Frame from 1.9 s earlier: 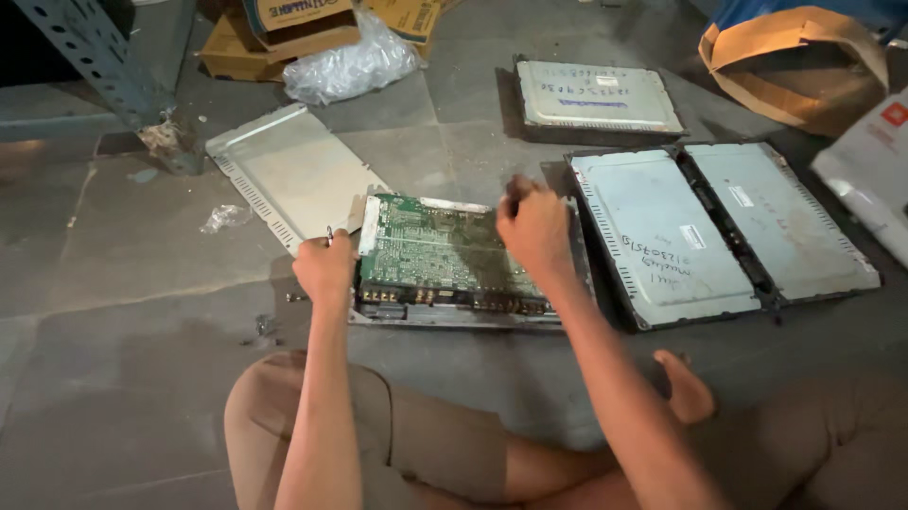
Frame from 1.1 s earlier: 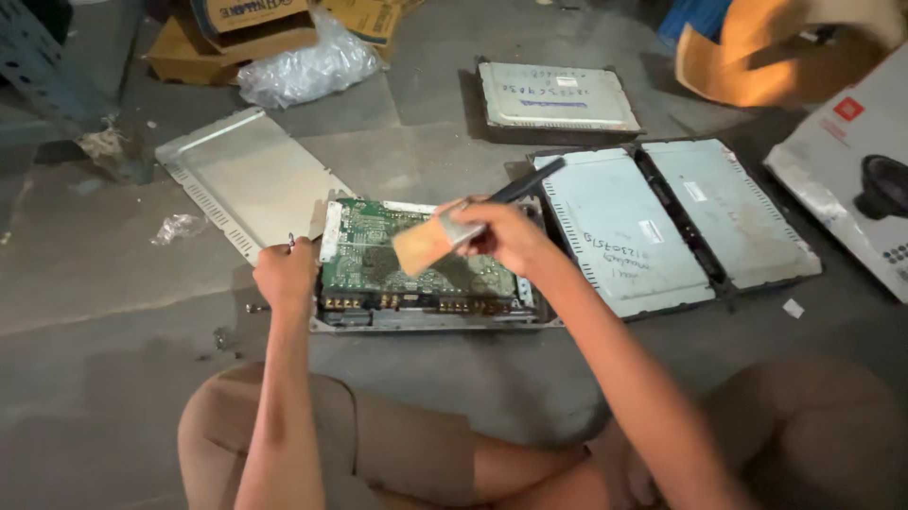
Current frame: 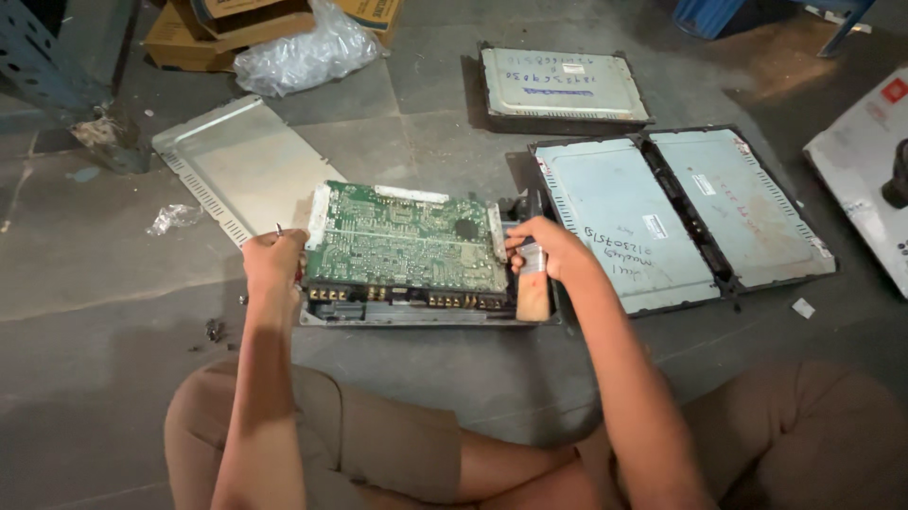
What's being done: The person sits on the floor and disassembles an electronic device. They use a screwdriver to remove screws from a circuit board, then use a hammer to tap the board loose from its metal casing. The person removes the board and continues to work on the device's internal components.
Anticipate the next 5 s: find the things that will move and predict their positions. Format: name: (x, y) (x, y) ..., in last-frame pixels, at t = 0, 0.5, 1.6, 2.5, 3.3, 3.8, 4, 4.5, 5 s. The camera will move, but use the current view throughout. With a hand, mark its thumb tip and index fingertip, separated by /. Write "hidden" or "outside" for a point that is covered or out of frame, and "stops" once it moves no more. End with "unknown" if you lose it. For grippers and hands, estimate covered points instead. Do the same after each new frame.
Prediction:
paintbrush with black handle: (533, 262) (593, 193) (659, 179) (566, 223) (538, 224) (535, 222) (533, 223) (528, 220) (525, 219)
green and orange circuit board: (406, 246) (425, 200) (429, 195) (434, 237) (426, 244) stops
red-handled screwdriver: (279, 232) (293, 257) (321, 256) (320, 245) hidden hidden hidden hidden hidden
left hand: (303, 235)/(304, 241) (303, 222)/(296, 225) (274, 198)/(305, 189) (346, 253)/(338, 259) (343, 255)/(331, 259) stops
right hand: (510, 231)/(513, 239) (552, 198)/(543, 167) (584, 154)/(590, 149) (536, 211)/(553, 222) (521, 225)/(539, 237) (523, 230)/(540, 239) (522, 232)/(538, 239) (521, 238)/(535, 243) (520, 242)/(533, 244)

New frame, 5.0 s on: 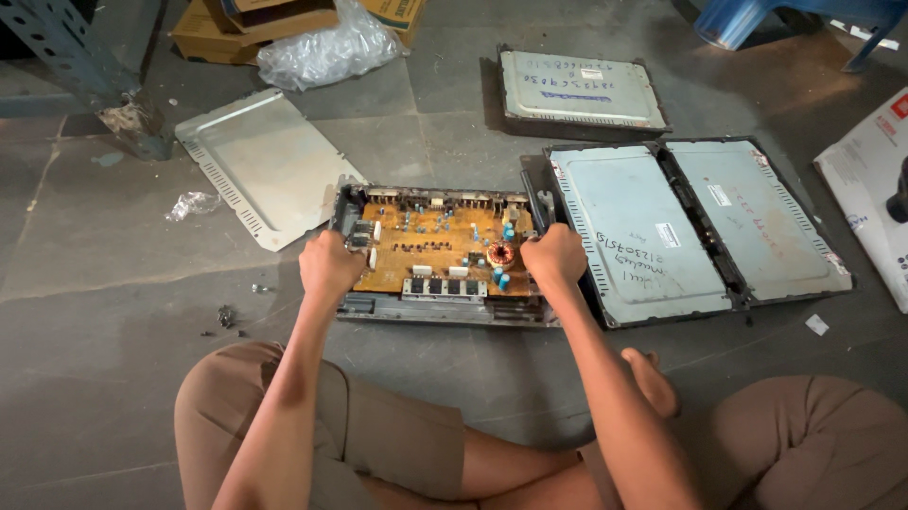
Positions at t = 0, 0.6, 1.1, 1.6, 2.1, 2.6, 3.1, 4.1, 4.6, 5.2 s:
paintbrush with black handle: (539, 220) (533, 240) (532, 240) (528, 239) (560, 223) (508, 196) (457, 181) (400, 167) (387, 178) (395, 211)
red-handled screwdriver: hidden hidden hidden hidden hidden (329, 227) (316, 220) (288, 206) (281, 203) (293, 214)
left hand: (358, 254)/(342, 253) (360, 254)/(343, 251) (365, 254)/(345, 254) (366, 256)/(347, 255) (359, 254)/(346, 251) (327, 229)/(321, 229) (321, 225)/(310, 219) (300, 197)/(297, 197) (296, 191)/(294, 191) (307, 199)/(307, 201)
right hand: (533, 242)/(546, 245) (520, 245)/(535, 248) (519, 245)/(533, 249) (515, 248)/(529, 250) (550, 203)/(553, 221) (494, 193)/(493, 178) (470, 191)/(466, 178) (386, 190)/(393, 185) (382, 204)/(388, 185) (383, 220)/(384, 225)

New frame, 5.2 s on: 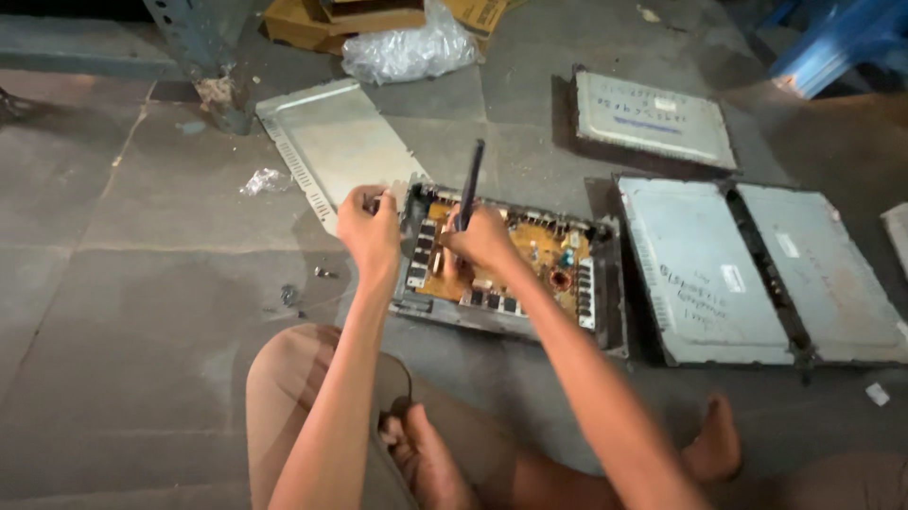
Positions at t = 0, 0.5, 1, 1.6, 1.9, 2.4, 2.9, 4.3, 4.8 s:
paintbrush with black handle: (464, 213) (470, 218) (483, 204) (480, 216) (487, 223) (496, 227) (533, 211) (530, 266) (593, 253)
left hand: (386, 190)/(385, 192) (393, 196)/(390, 198) (398, 199)/(392, 201) (397, 193)/(394, 195) (387, 193)/(388, 198) (394, 194)/(394, 198) (398, 196)/(397, 200) stops
right hand: (451, 220)/(450, 225) (458, 230)/(456, 232) (463, 222)/(465, 220) (470, 243)/(473, 235) (470, 233)/(471, 227) (490, 245)/(493, 235) (509, 233)/(512, 229) (502, 276)/(504, 270) (565, 263)/(563, 262)

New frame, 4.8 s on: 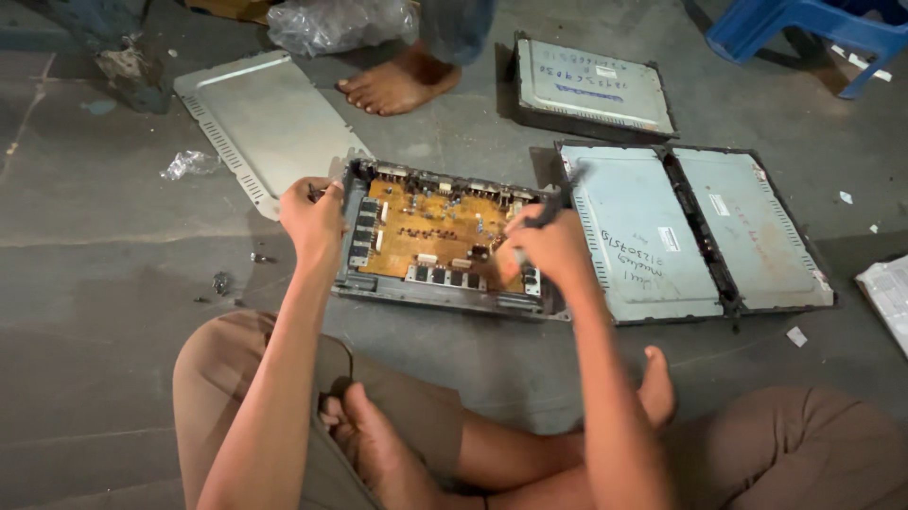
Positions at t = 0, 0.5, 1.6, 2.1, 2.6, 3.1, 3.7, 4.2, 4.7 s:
paintbrush with black handle: (536, 224) (608, 211) (559, 229) (548, 179) (497, 171) (497, 173) (538, 174) (488, 201) (520, 206)
right hand: (509, 236)/(508, 235) (573, 202)/(576, 195) (538, 225)/(538, 224) (518, 194)/(524, 190) (487, 188)/(492, 174) (509, 189)/(517, 173) (537, 189)/(545, 176) (475, 203)/(483, 202) (505, 203)/(502, 195)

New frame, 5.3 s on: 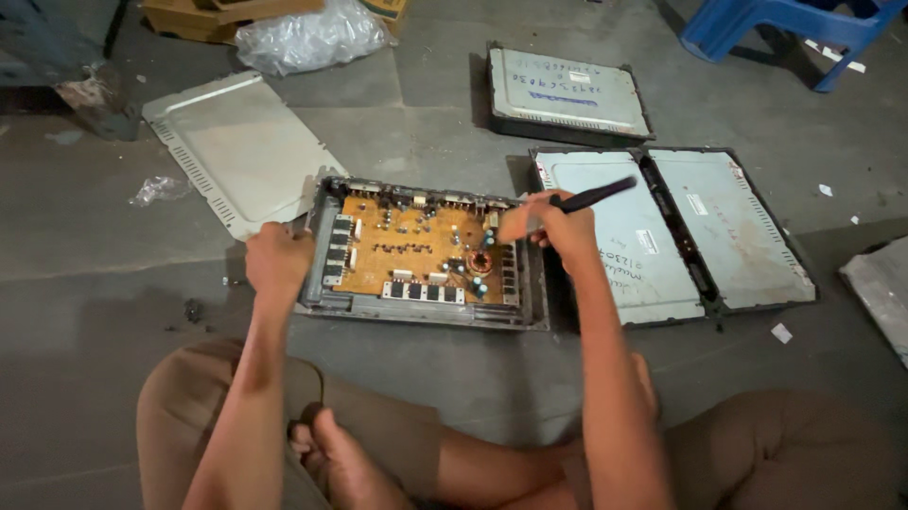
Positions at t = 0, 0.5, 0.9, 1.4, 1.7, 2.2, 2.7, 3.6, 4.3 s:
paintbrush with black handle: (559, 208) (519, 200) (492, 212) (537, 204) (535, 206) (533, 205) (350, 162) (715, 165) (754, 268)
open dark metal casing: (427, 254) (436, 262) stops
light gray vented metal cover: (241, 152) (241, 152) (241, 152) (241, 152) (241, 152) (241, 152) (243, 146) (566, 168) (634, 224)
crumpled clear plastic bag: (312, 38) (312, 38) (312, 38) (312, 38) (312, 38) (312, 38) (312, 38) (401, 54) (468, 113)
red-handled screwdriver: (298, 234) hidden hidden hidden hidden hidden hidden (280, 212) (301, 209)
left hand: (305, 233)/(289, 241) (324, 245)/(298, 246) (333, 244)/(312, 254) (242, 220)/(222, 227) (250, 222)/(221, 229) (234, 222)/(213, 228) (235, 217)/(220, 221) (303, 171)/(302, 184) (320, 204)/(308, 199)
right hand: (531, 210)/(526, 211) (489, 203)/(491, 195) (466, 219)/(475, 214) (509, 201)/(513, 201) (511, 201)/(518, 202) (510, 193)/(513, 192) (345, 165)/(350, 160) (696, 135)/(690, 139) (735, 239)/(732, 247)

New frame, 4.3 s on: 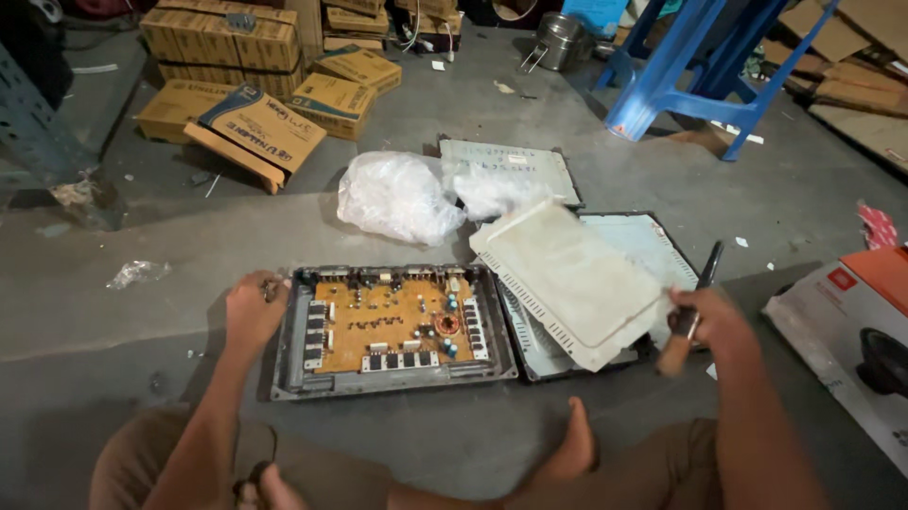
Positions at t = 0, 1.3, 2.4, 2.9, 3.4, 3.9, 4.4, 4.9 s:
paintbrush with black handle: (691, 312) (268, 191) (543, 247) (554, 240) (549, 248) (511, 310) (507, 307) (481, 266)
light gray vented metal cover: (575, 280) (584, 297) stops
crumpled clear plastic bag: (418, 195) (244, 160) (164, 228) (157, 250) (61, 333) (369, 36) (748, 130) (693, 143)
red-handled screwdriver: (270, 289) (253, 259) hidden hidden hidden hidden hidden hidden
left hand: (287, 283)/(277, 279) (263, 251)/(261, 250) (204, 248)/(98, 247) (189, 246)/(153, 241) (41, 359)/(21, 360) (481, 188)/(486, 172) (531, 184)/(540, 173) (298, 296)/(284, 274)
right hand: (670, 287)/(669, 294) (284, 212)/(269, 162) (522, 224)/(512, 225) (541, 216)/(529, 218) (532, 225)/(521, 228) (487, 276)/(483, 287) (487, 273)/(483, 289) (471, 254)/(465, 256)

